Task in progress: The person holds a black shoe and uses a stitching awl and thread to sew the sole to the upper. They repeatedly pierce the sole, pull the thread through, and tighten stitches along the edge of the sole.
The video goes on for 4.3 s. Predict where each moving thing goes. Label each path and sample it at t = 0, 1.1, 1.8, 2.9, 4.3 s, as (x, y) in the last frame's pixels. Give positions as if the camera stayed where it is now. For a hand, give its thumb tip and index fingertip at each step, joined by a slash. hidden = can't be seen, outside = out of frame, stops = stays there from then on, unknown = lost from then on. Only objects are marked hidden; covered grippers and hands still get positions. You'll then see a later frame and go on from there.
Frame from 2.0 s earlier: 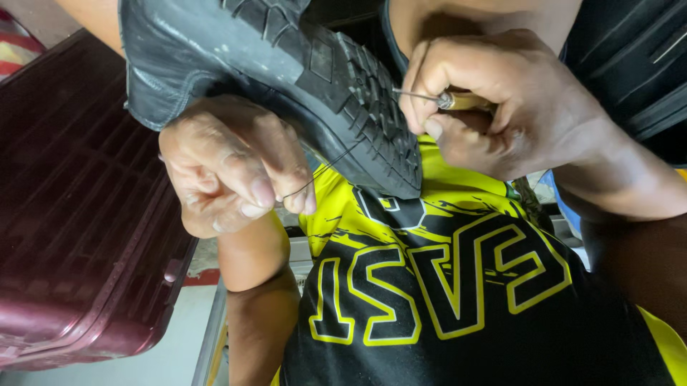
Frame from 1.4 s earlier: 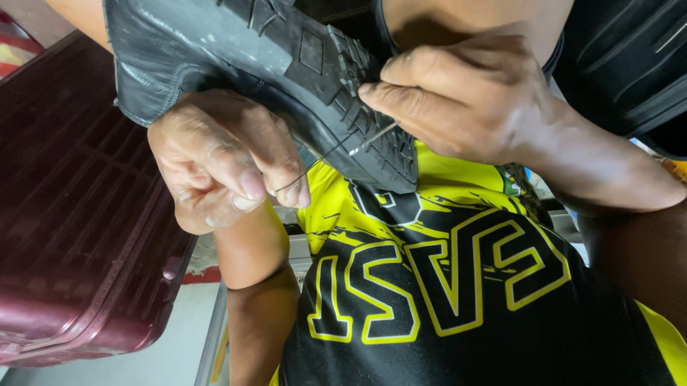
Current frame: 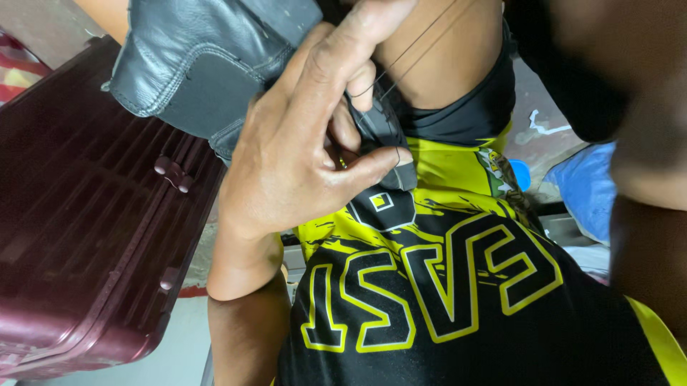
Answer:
black leather ankle boot: (252, 75) (275, 86) (254, 84) (262, 87) (272, 85)
wooden-handled stitching awl: hidden (468, 87) (430, 94) (450, 100) outside
black sewing thread: (413, 54) (418, 79) (481, 37) (420, 85) outside
left hand: (390, 158)/(369, 21) (183, 143)/(193, 127) (158, 105)/(129, 132) (272, 145)/(246, 93) (273, 154)/(253, 102)
right hand: (518, 22)/(524, 3) (453, 117)/(429, 62) (374, 146)/(387, 80) (411, 166)/(407, 47) (466, 20)/(479, 63)

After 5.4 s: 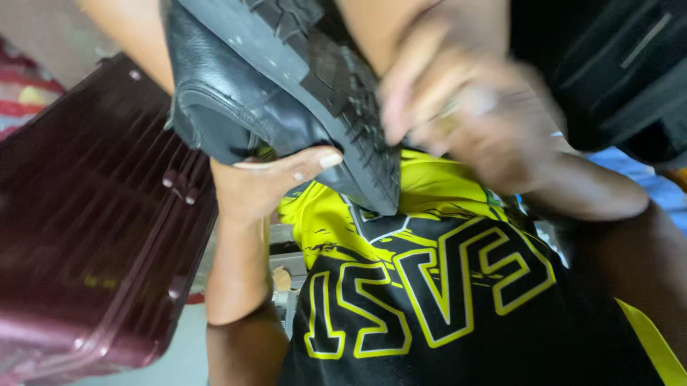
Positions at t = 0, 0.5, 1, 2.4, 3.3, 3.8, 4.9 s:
black leather ankle boot: (281, 91) (273, 130) (272, 129) (276, 117) (276, 105) (292, 103) (313, 85)
wooden-handled stitching awl: (449, 109) (391, 157) (343, 173) (379, 128) (395, 117) (441, 74) (461, 55)
black sewing thread: hidden (406, 44) (406, 44) (406, 44) (406, 44) (402, 26) hidden
left hand: (330, 159)/(301, 111) (296, 184)/(242, 111) (298, 182)/(264, 131) (342, 155)/(307, 118) (328, 163)/(297, 107) (78, 144)/(98, 155) (110, 202)/(135, 191)
right hand: (466, 85)/(420, 112) (424, 153)/(398, 143) (381, 184)/(343, 172) (415, 122)/(387, 114) (420, 116)/(404, 110) (419, 85)/(412, 81) (436, 83)/(415, 70)

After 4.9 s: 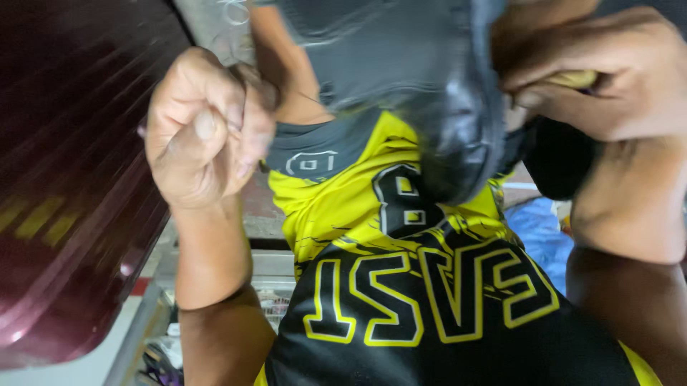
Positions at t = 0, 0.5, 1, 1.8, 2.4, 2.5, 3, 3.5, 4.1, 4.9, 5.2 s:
black leather ankle boot: (403, 70) (385, 59) (386, 63) (388, 61) (383, 69) (383, 67) (432, 49) (457, 17) (423, 27) (441, 31) (445, 29)
wooden-handled stitching awl: (564, 79) (597, 94) (542, 112) (500, 102) (528, 93) (552, 84) (606, 101) (528, 132) (563, 132) (529, 140) (518, 142)
black sewing thread: hidden outside outside outside outside outside (480, 90) (481, 122) (474, 123) (534, 49) (503, 71)
left hand: (235, 118)/(249, 117) (353, 108)/(356, 94) (382, 90)/(386, 75) (382, 105)/(391, 82) (363, 106)/(373, 78) (353, 114)/(363, 87) (388, 142)/(395, 106) (507, 115)/(504, 108) (446, 122)/(463, 71) (510, 164)/(597, 16) (522, 161)/(595, 19)
right hand: (526, 99)/(515, 82) (554, 113)/(539, 104) (559, 131)/(536, 110) (531, 142)/(507, 100) (521, 112)/(582, 98) (519, 102)/(602, 95) (553, 106)/(624, 106) (509, 169)/(543, 125) (515, 156)/(521, 151) unknown

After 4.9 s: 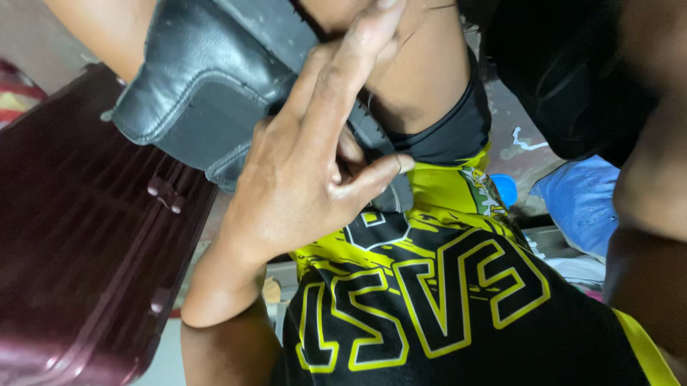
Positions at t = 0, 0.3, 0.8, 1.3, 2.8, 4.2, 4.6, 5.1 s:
black leather ankle boot: (236, 91) (240, 88) (256, 96) (275, 118) (268, 91) (263, 103) (263, 106) (271, 118)
wooden-handled stitching awl: (418, 137) (412, 140) (442, 117) (403, 113) (421, 106) (402, 117) (550, 23) (440, 28)
black sewing thread: (406, 43) (402, 65) (443, 37) hidden hidden (465, 49) (436, 106) (466, 1)
left hand: (393, 169)/(357, 35) (401, 164)/(376, 30) (224, 163)/(125, 131) (273, 134)/(236, 101) (183, 155)/(164, 151) (263, 153)/(234, 117) (256, 181)/(242, 134) (261, 181)/(246, 133)

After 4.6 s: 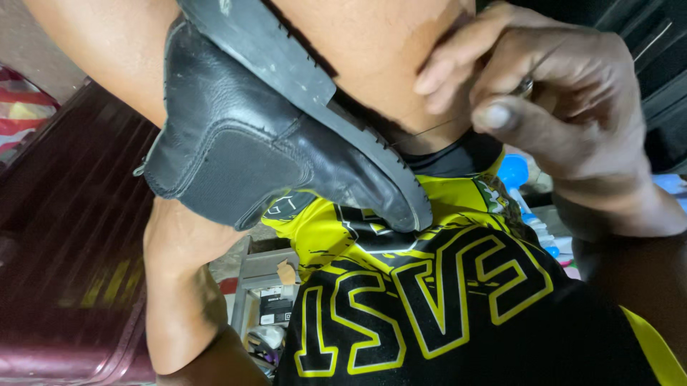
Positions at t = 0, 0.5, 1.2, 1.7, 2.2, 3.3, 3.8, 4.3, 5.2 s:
black leather ankle boot: (268, 129) (276, 138) (269, 133) (288, 125) (285, 143) (281, 140) (281, 144) (278, 134) (282, 135)
wooden-handled stitching awl: (523, 86) (422, 91) (441, 121) (464, 140) (382, 176) (359, 172) (357, 157) (366, 143) (394, 131)
black sewing thread: (429, 129) (456, 28) (422, 53) (429, 77) (436, 98) (436, 98) (436, 98) (436, 98) (359, 78)
left hand: (267, 198)/(251, 158) (272, 197)/(254, 156) (252, 233)/(236, 124) (307, 187)/(266, 132) (295, 196)/(262, 155) (319, 193)/(286, 154) (333, 192)/(302, 146) (344, 176)/(313, 138) (160, 165)/(156, 153)
right hand: (469, 113)/(484, 135) (397, 124)/(430, 144) (414, 134)/(428, 150) (495, 97)/(462, 124) (419, 190)/(396, 182) (414, 186)/(371, 167) (397, 151)/(365, 154) (405, 142)/(380, 136) (397, 131)/(397, 125)

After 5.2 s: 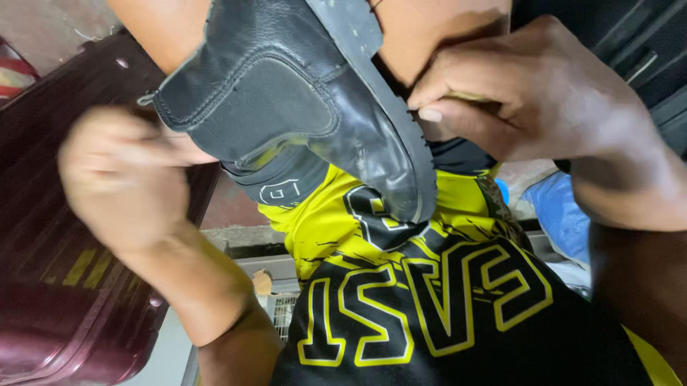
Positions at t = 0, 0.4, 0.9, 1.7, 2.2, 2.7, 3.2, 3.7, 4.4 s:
black leather ankle boot: (301, 102) (315, 85) (307, 82) (295, 99) (301, 102) (303, 88) (306, 99) (321, 103) (291, 75)
wooden-handled stitching awl: (421, 108) (466, 75) (474, 74) (419, 128) (411, 123) (404, 119) (437, 107) (439, 119) (440, 136)
black sewing thread: (407, 26) outside outside outside outside outside outside (392, 44) (420, 123)
left hand: (159, 119)/(156, 105) (71, 142)/(54, 123) (222, 141)/(214, 148) (334, 56)/(332, 44) (322, 107)/(320, 85) (305, 125)/(301, 98) (288, 130)/(284, 111) (249, 194)/(225, 165) (403, 123)/(404, 108)
right hand: (425, 107)/(425, 102) (439, 96)/(434, 87) (433, 104)/(428, 91) (429, 138)/(427, 128) (418, 152)/(409, 129) (434, 127)/(432, 111) (433, 114)/(508, 100) (475, 105)/(550, 99) (431, 151)/(489, 133)

